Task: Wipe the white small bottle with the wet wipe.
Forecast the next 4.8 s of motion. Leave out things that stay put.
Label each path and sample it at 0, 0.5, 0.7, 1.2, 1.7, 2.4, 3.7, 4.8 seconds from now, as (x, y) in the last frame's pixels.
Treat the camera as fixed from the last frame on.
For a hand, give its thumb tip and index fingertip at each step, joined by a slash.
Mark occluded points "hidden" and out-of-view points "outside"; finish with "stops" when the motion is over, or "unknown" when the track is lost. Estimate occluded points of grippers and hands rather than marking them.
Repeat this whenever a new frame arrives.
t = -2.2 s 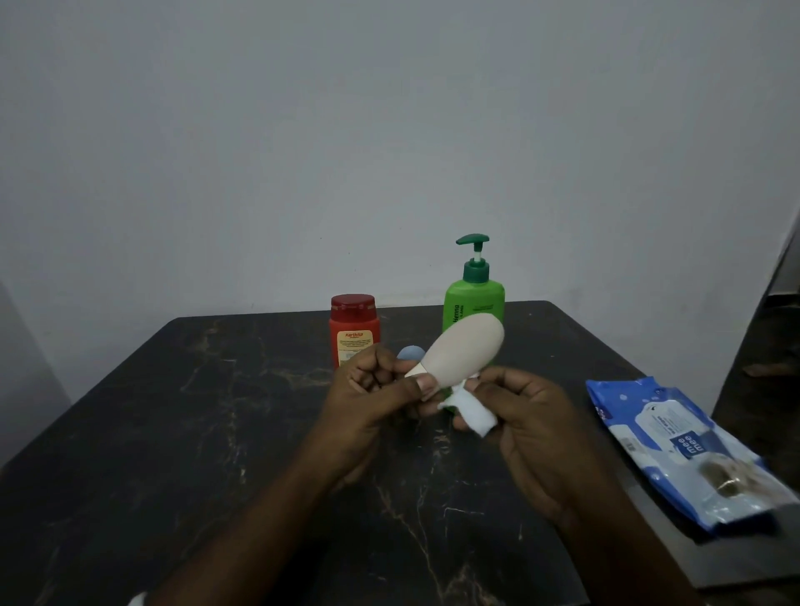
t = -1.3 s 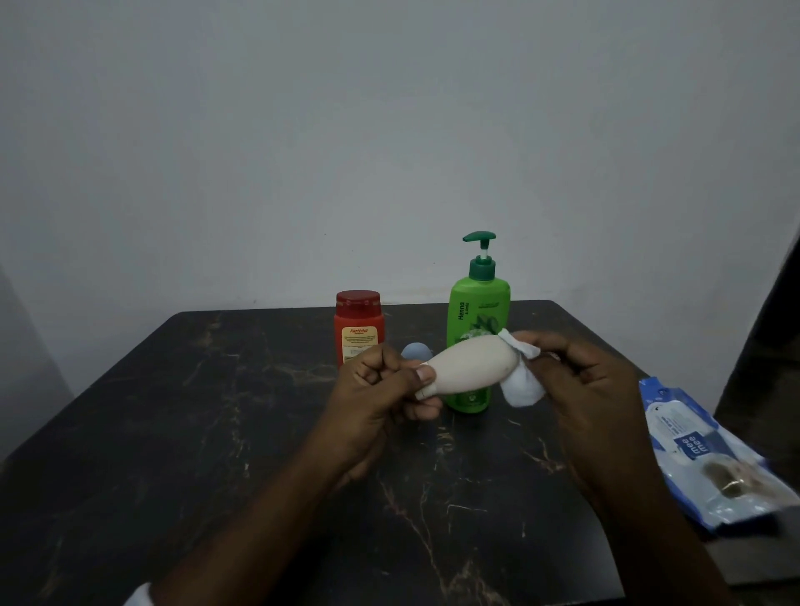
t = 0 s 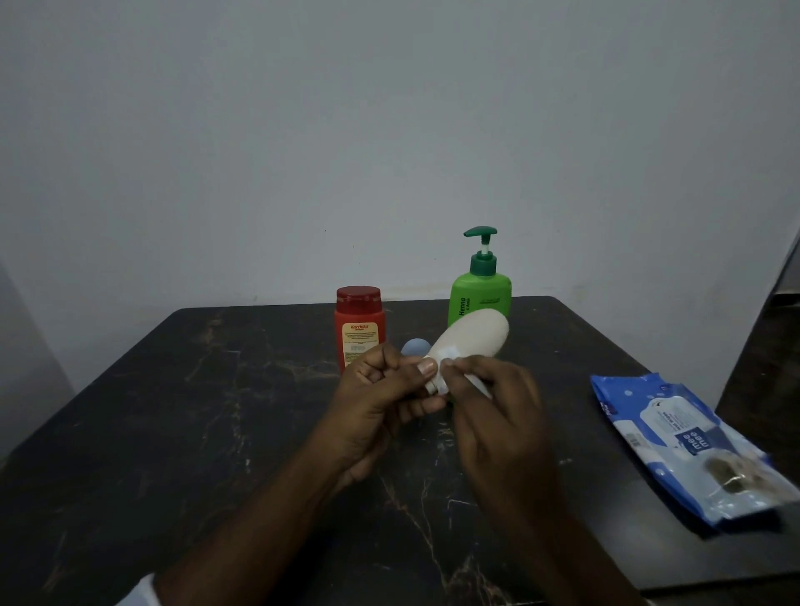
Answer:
small white bottle: (466, 346) (465, 341) (469, 346) (458, 365) (465, 373) (459, 361) stops
white wet wipe: (455, 369) (461, 365) (463, 368) (451, 370) (483, 352) (450, 375) (443, 378) (450, 376)
left hand: (440, 366)/(418, 371) (438, 369)/(435, 359) (437, 364)/(454, 352) (435, 371)/(466, 382) (444, 372)/(469, 387) (436, 366)/(462, 384) stops
right hand: (459, 395)/(454, 365) (469, 387)/(465, 360) (473, 382)/(467, 360) (467, 392)/(456, 368) (507, 379)/(495, 350) (466, 400)/(451, 374) (452, 405)/(441, 379) (462, 399)/(446, 376)

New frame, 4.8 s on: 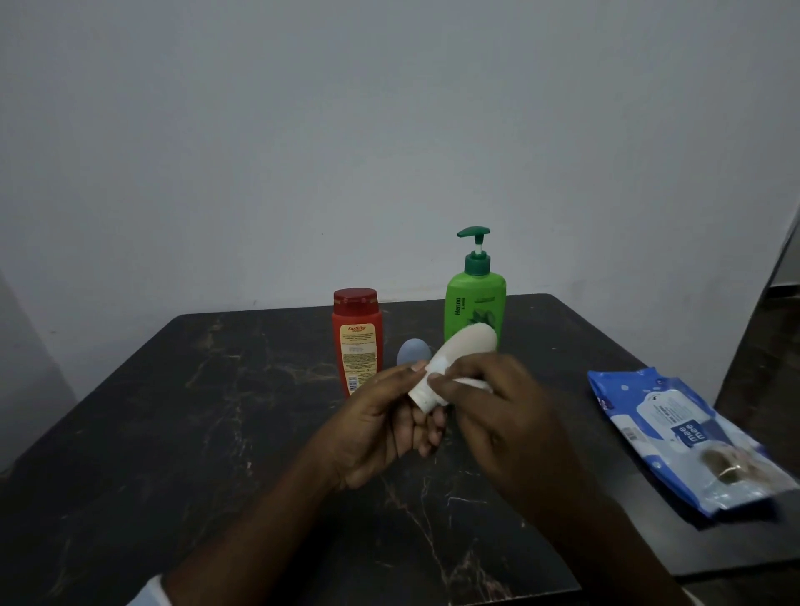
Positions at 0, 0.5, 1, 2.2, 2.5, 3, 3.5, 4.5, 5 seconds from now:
small white bottle: (456, 361) (454, 365) (451, 381) (418, 350) (420, 352) (416, 350) (412, 350) (416, 356) (415, 350)
white wet wipe: (445, 376) (453, 365) (481, 354) (456, 384) (465, 387) (466, 408) (443, 417) (448, 395) (461, 406)
left hand: (434, 370)/(459, 380) (437, 372)/(460, 375) (440, 379)/(459, 375) (419, 356)/(429, 339) (419, 358)/(428, 339) (415, 362)/(422, 335) (416, 356)/(420, 332) (419, 361)/(421, 352) (411, 352)/(420, 340)
right hand: (458, 399)/(441, 376) (466, 389)/(454, 366) (500, 376)/(491, 346) (477, 391)/(454, 370) (483, 392)/(462, 369) (470, 382)/(454, 367) (440, 406)/(414, 384) (451, 414)/(430, 392) (459, 392)/(448, 375)

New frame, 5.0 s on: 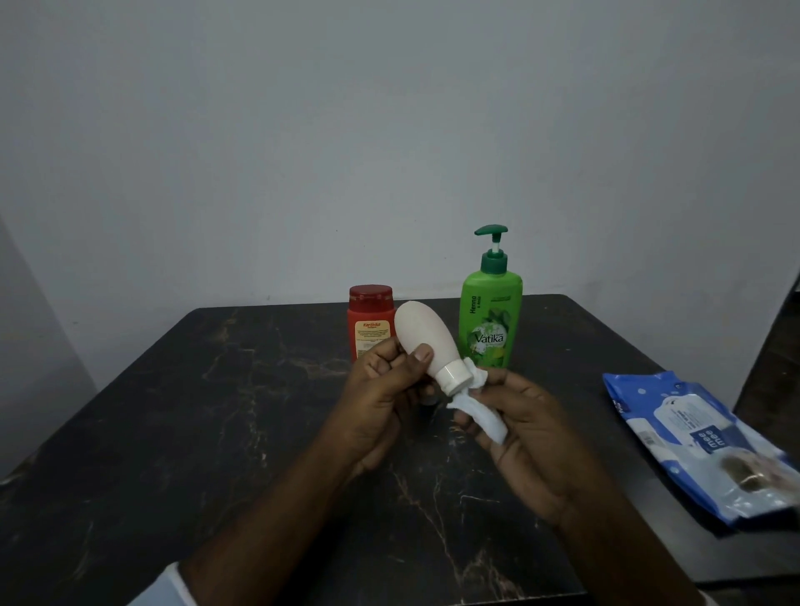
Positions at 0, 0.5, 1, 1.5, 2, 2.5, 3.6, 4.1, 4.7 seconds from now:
small white bottle: (431, 346) (429, 349) (431, 358) (430, 360) (432, 360) (434, 361) (356, 311) (304, 359) (306, 373)
white wet wipe: (476, 404) (492, 380) (473, 361) (469, 364) (477, 364) (484, 370) (516, 365) (529, 364) (533, 363)
left hand: (427, 348)/(436, 337) (432, 355)/(425, 329) (435, 361)/(441, 335) (436, 363)/(440, 335) (438, 364)/(437, 337) (439, 364)/(436, 336) (358, 315)/(363, 285) (314, 369)/(310, 345) (312, 384)/(312, 356)
right hand: (475, 389)/(464, 372) (497, 370)/(493, 351) (493, 387)/(479, 361) (489, 387)/(474, 364) (495, 386)/(484, 358) (498, 389)/(490, 356) (520, 355)/(508, 330) (532, 352)/(520, 328) (536, 353)/(527, 325)

